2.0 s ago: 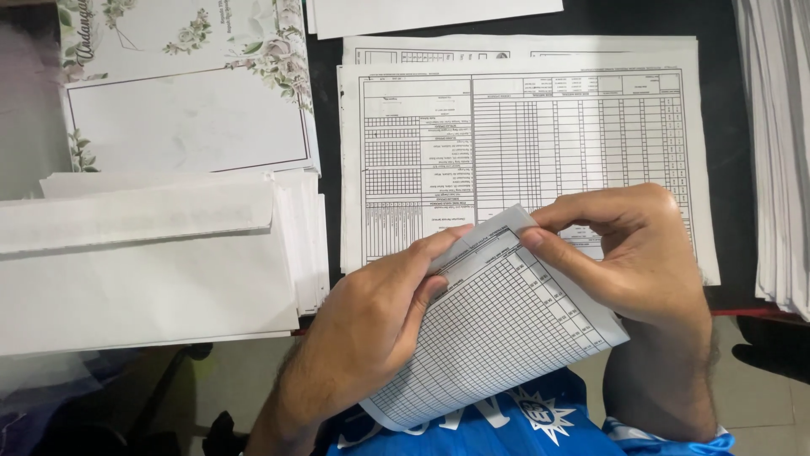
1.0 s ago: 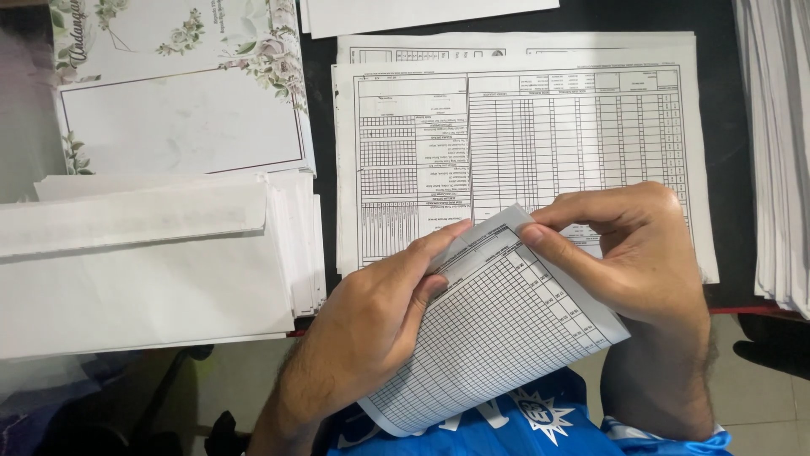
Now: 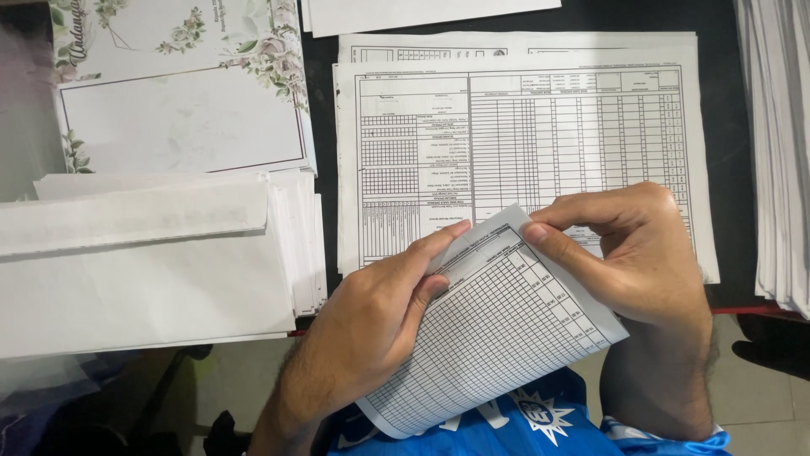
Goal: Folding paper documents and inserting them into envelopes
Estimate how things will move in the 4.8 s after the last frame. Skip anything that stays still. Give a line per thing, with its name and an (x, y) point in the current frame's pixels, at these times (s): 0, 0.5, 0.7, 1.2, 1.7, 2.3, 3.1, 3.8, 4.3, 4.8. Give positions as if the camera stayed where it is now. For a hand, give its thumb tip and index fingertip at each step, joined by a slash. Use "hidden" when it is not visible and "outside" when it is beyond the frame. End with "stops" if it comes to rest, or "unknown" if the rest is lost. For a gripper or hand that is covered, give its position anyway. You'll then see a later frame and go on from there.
folded printed grid form: (486, 323) (487, 324) (491, 327) (604, 277) (597, 279) (596, 279) (587, 272) (550, 240) (525, 227) (529, 226)
left hand: (450, 288)/(462, 223) (450, 290)/(463, 227) (457, 294)/(474, 231) (462, 279)/(461, 226) (466, 272)/(468, 223) (462, 265)/(469, 213) (457, 249)/(462, 202) (430, 205)/(444, 171) (415, 187)/(434, 161) (465, 230)/(444, 169)
right hand: (526, 239)/(516, 221) (528, 238)/(518, 225) (525, 242)/(517, 224) (736, 173)/(736, 172) (707, 171)/(709, 173) (702, 172)/(700, 176) (690, 170)/(691, 172) (634, 162)/(608, 163) (612, 168)/(584, 169) (558, 240)/(577, 177)

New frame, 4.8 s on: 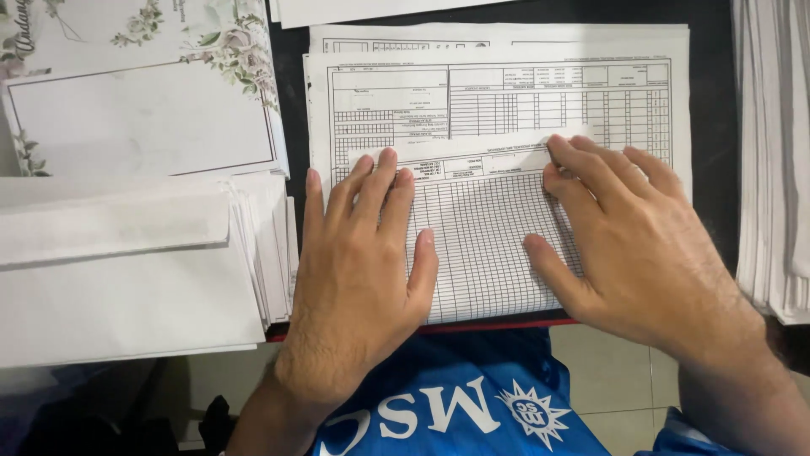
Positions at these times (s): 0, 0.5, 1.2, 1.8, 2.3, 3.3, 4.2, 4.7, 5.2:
folded printed grid form: (496, 231) (485, 238) (473, 232) (479, 232) (476, 224) (485, 229) (485, 229) (484, 226) (478, 226)
left hand: (430, 235)/(410, 171) (454, 267)/(452, 201) (452, 273)/(449, 198) (448, 274)/(449, 200) (451, 269)/(448, 193) (460, 261)/(450, 204) (458, 261)/(449, 200) (458, 264)/(450, 199) (462, 265)/(450, 189)
right hand: (525, 244)/(549, 178) (469, 273)/(476, 168) (452, 246)/(481, 165) (461, 214)/(492, 172) (464, 212)/(478, 161) (469, 207)/(481, 156) (464, 207)/(480, 158) (470, 207)/(481, 161) (466, 213)/(480, 158)

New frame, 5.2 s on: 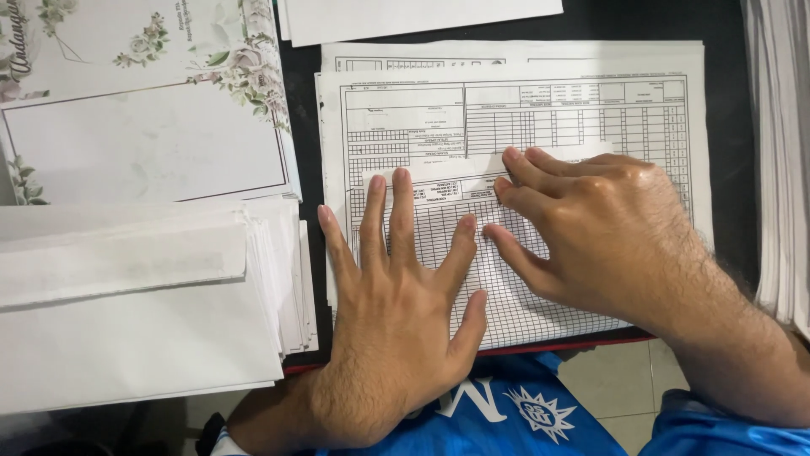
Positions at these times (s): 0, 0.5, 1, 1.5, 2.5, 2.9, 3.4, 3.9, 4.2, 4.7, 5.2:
folded printed grid form: (500, 251) (500, 248) (500, 249) (501, 248) (506, 247) (507, 245) (486, 253) (487, 246) (489, 250) (481, 242) (499, 219)
left hand: (485, 293)/(471, 215) (476, 307)/(478, 210) (480, 371)/(470, 266) (431, 344)/(438, 326) (415, 360)/(411, 354) (414, 369)/(412, 357) (411, 360)/(414, 356) (426, 371)/(410, 358) (417, 373)/(422, 350) (429, 343)/(436, 323) (473, 363)/(453, 305)
right hand: (486, 237)/(498, 179) (462, 306)/(505, 174) (459, 310)/(504, 172) (453, 318)/(508, 180) (451, 363)/(503, 170) (519, 356)/(501, 173) (612, 341)/(556, 159) (626, 344)/(576, 163) (623, 336)/(571, 174) (567, 357)/(535, 223) (541, 314)/(527, 252)

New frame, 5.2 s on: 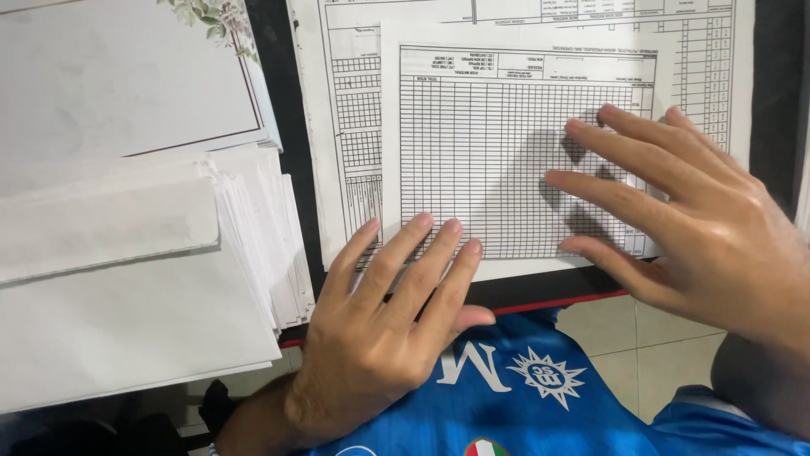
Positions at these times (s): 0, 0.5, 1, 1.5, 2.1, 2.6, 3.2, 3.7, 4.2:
folded printed grid form: (525, 142) (530, 124) (533, 128) (536, 125) (540, 123) (533, 129) (541, 128) (529, 140) (541, 125)
left hand: (501, 307)/(476, 245) (498, 316)/(468, 258) (508, 306)/(492, 234) (512, 306)/(481, 228) (521, 311)/(498, 232) (518, 303)/(504, 228) (517, 303)/(508, 225) (503, 307)/(473, 230) (496, 315)/(437, 237)
right hand: (569, 251)/(555, 181) (552, 244)/(532, 172) (558, 223)/(541, 177) (684, 201)/(646, 160) (538, 289)/(501, 239) (561, 270)/(547, 238) (508, 258)/(513, 165) (518, 249)/(514, 155) (510, 257)/(508, 154)

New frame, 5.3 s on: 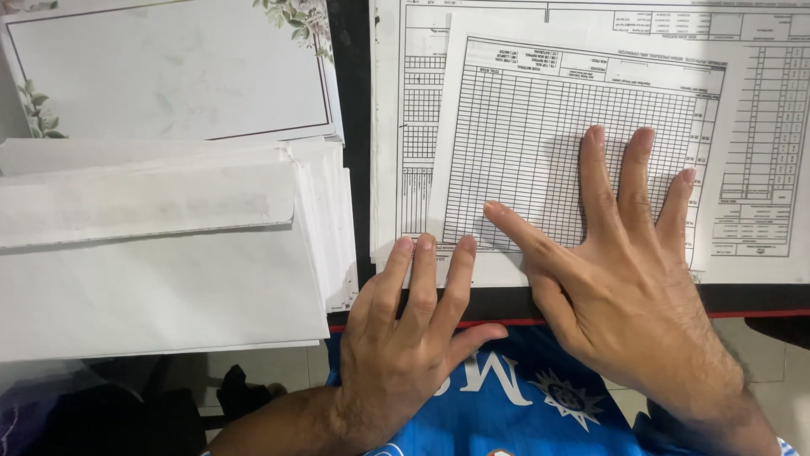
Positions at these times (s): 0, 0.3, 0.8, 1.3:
left hand: (512, 329)/(470, 248) (512, 326)/(460, 248) (511, 327)/(460, 245) (514, 322)/(454, 247)
right hand: (522, 272)/(491, 199) (499, 292)/(471, 228) (506, 290)/(499, 231) (513, 293)/(511, 236)

